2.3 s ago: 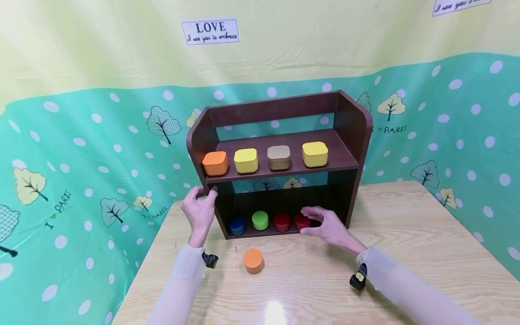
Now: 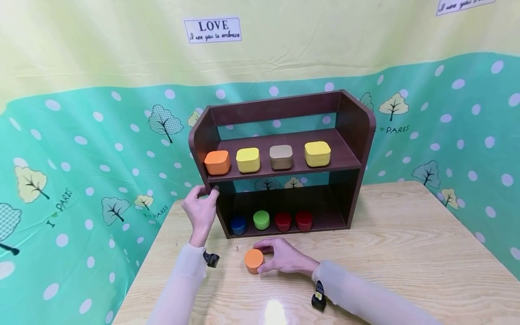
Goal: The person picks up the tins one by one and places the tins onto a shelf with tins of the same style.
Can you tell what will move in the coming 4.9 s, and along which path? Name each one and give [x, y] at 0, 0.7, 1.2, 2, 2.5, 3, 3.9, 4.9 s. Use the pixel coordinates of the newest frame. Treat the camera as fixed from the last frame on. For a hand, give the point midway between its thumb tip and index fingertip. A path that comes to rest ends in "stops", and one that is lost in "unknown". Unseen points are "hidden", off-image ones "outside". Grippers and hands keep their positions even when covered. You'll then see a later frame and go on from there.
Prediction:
round orange tin: [254, 261] [255, 261] [255, 261] [272, 251] [286, 244] [302, 236] [325, 222] [325, 218]
right hand: [251, 261] [250, 263] [250, 262] [268, 252] [282, 245] [299, 237] [322, 222] [324, 218]

